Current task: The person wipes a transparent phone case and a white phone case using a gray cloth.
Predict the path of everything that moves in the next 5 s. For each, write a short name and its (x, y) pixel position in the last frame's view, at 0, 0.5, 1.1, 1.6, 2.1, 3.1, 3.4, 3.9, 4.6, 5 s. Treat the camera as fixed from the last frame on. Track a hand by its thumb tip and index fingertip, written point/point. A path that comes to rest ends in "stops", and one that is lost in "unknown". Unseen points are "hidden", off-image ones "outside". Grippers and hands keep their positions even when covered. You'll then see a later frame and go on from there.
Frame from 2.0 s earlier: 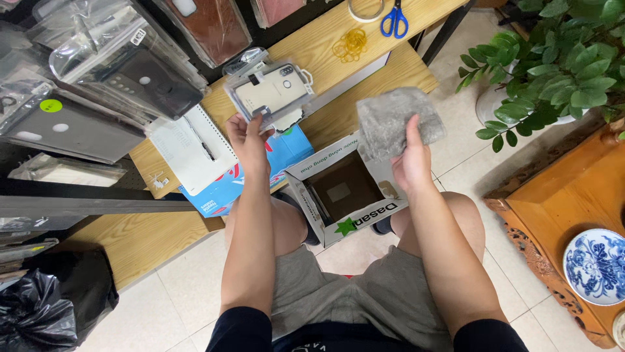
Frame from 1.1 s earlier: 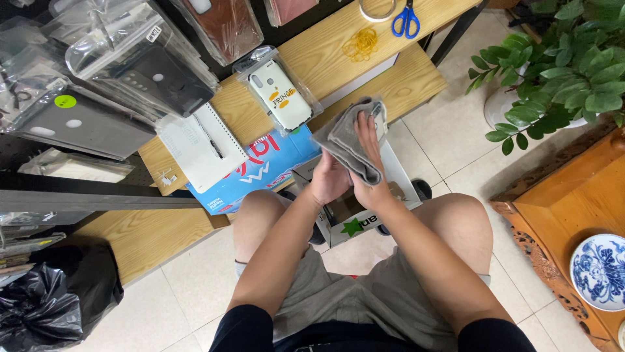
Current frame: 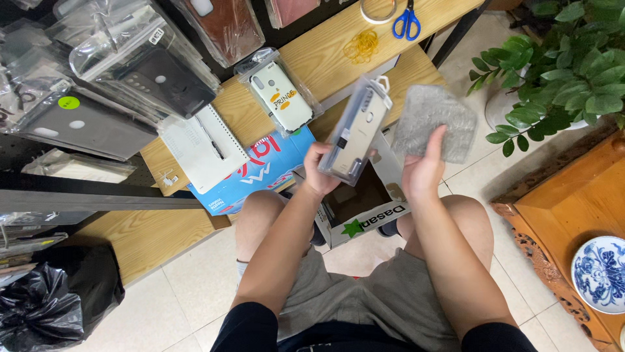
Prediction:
gray cloth: (435, 123) (343, 163) (443, 110) (353, 151) (406, 123) (337, 167) (322, 197) (424, 120) (378, 176) (422, 126)
transparent phone case in IRIS box: (356, 130) (359, 127) (355, 143) (326, 131) (345, 140) (348, 147) (320, 138) (351, 161) (327, 143) (351, 112)
left hand: (327, 144)/(361, 120) (339, 133)/(371, 130) (362, 138)/(338, 113) (332, 130)/(303, 108) (327, 129)/(324, 115) (335, 118)/(368, 130) (283, 111)/(336, 104) (345, 123)/(341, 124) (312, 109)/(301, 119) (321, 128)/(307, 116)
right hand: (446, 125)/(428, 120) (370, 145)/(376, 134) (455, 117)/(440, 105) (345, 163)/(340, 162) (420, 131)/(410, 117) (334, 184)/(330, 159) (333, 208)/(316, 203) (447, 134)/(423, 115) (398, 170)/(387, 162) (430, 131)/(417, 140)

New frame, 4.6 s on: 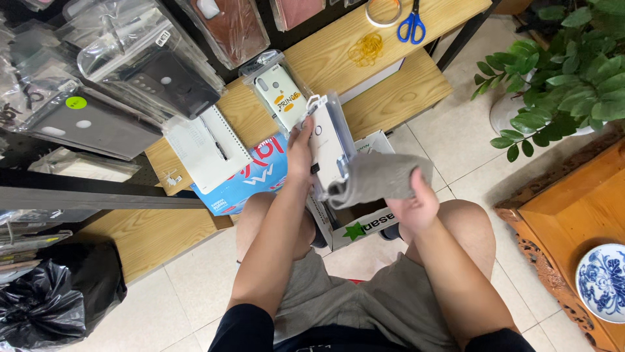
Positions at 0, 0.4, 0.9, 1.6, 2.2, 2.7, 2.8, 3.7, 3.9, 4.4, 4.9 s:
gray cloth: (381, 179) (426, 129) (406, 131) (318, 182) (420, 108) (319, 176) (334, 165) (430, 116) (428, 117) (381, 142) (399, 125)
transparent phone case in IRIS box: (330, 145) (354, 115) (356, 158) (342, 137) (361, 162) (343, 135) (350, 134) (340, 132) (333, 132) (348, 170) (360, 170)
left hand: (315, 111)/(304, 120) (325, 130)/(310, 117) (312, 134)/(372, 145) (335, 142)/(346, 150) (363, 140)/(374, 150) (323, 136)/(344, 136) (332, 141)/(350, 142) (325, 134)/(326, 104) (321, 127)/(311, 112) (354, 147)/(343, 114) (352, 138)/(382, 153)
right hand: (400, 173)/(390, 164) (433, 134)/(421, 142) (393, 148)/(403, 127) (312, 200)/(318, 157) (414, 123)/(410, 116) (324, 197)/(322, 161) (328, 188)/(325, 156) (454, 116)/(434, 109) (444, 129)/(433, 121) (372, 157)/(376, 126) (389, 140)/(393, 136)

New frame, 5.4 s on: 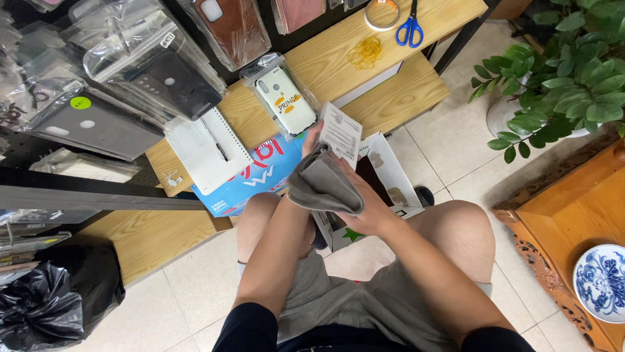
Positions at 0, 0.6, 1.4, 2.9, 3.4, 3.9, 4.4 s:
gray cloth: (323, 182) (410, 116) (394, 140) (433, 189) (413, 190) stops
transparent phone case in IRIS box: (339, 140) (355, 165) (356, 164) (245, 117) (237, 123) (237, 117) (242, 116)
left hand: (321, 122)/(340, 124) (344, 141)/(372, 151) (350, 142)/(351, 126) (251, 127)/(245, 123) (243, 134)/(226, 126) (250, 131)/(235, 107) (276, 124)/(257, 109)
right hand: (329, 194)/(323, 159) (417, 114)/(410, 124) (390, 161)/(384, 139) (435, 174)/(423, 187) (413, 183)/(405, 190) (409, 182)/(403, 191) (406, 181)/(400, 195)

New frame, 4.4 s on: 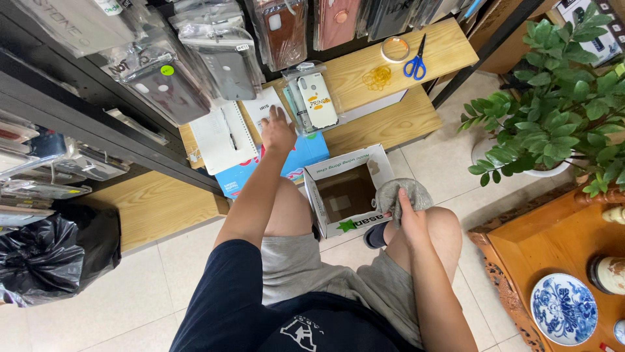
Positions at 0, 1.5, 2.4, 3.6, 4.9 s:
gray cloth: (402, 198) (387, 199) (334, 209) (341, 211) (383, 185)
white phone case with yellow print in plastic bag: (316, 100) (353, 213) hidden hidden (356, 228)
left hand: (294, 125)/(280, 110) (367, 227)/(360, 211) (355, 227)/(356, 202) (355, 227)/(359, 217) (357, 232)/(370, 208)
right hand: (400, 187)/(393, 200) (371, 202)/(370, 199) (339, 221)/(356, 192) (338, 219)/(348, 195) (384, 191)/(386, 189)

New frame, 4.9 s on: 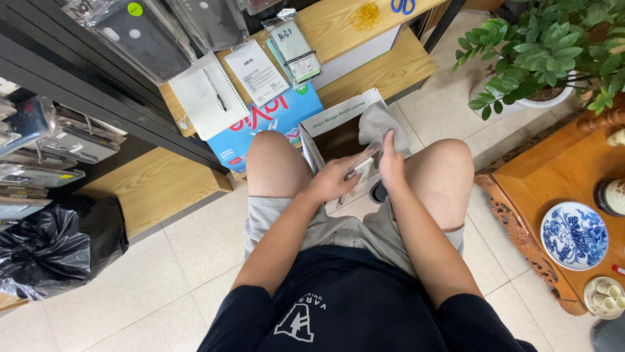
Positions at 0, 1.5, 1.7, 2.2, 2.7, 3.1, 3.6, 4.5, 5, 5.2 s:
gray cloth: (382, 128) (384, 135) (369, 141) (336, 159) (386, 130) (330, 159) (382, 131) (387, 147) (385, 132) (374, 136)
white phone case with yellow print in plastic bag: (359, 163) (346, 164) (348, 167) (354, 135) (359, 169) (352, 138) (353, 169) (355, 148) (359, 150) (352, 149)
left hand: (361, 175)/(372, 149) (345, 157)/(343, 121) (348, 160)/(347, 125) (353, 173)/(357, 156) (356, 170)/(366, 131) (349, 162)/(349, 137) (350, 166)/(354, 129) (358, 168)/(365, 157) (359, 160)/(365, 134) (358, 157)/(356, 129)
right hand: (383, 132)/(385, 134) (395, 138)/(393, 139) (369, 152)/(375, 139) (332, 179)/(338, 143) (394, 133)/(382, 146) (331, 173)/(334, 145) (385, 146)/(385, 141) (388, 134)/(369, 142) (382, 138)/(374, 152) (367, 143)/(363, 141)

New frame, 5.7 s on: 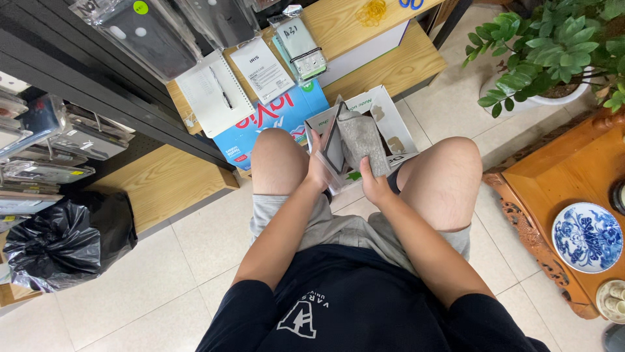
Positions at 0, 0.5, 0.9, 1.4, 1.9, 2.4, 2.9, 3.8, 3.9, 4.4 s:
gray cloth: (362, 140) (349, 154) (381, 128) (400, 128) (372, 134) (394, 132) (388, 133) (361, 136) (373, 130) (405, 122)
white phone case with yellow print in plastic bag: (333, 143) (370, 129) (356, 169) (349, 146) (351, 170) (362, 145) (347, 133) (347, 150) (352, 154) (353, 140)
left hand: (321, 125)/(337, 114) (353, 150)/(362, 141) (360, 152)/(367, 137) (340, 137)/(349, 123) (357, 146)/(366, 136) (364, 149)/(360, 131) (354, 141)/(337, 133) (347, 148)/(329, 117) (353, 153)/(341, 126) (351, 146)/(338, 126)
right hand: (363, 160)/(359, 149) (343, 171)/(362, 138) (373, 141)/(375, 129) (407, 141)/(413, 135) (365, 150)/(368, 132) (402, 134)/(389, 141) (386, 132)/(374, 149) (360, 147)/(358, 140) (371, 139)/(372, 133) (413, 128)/(413, 130)

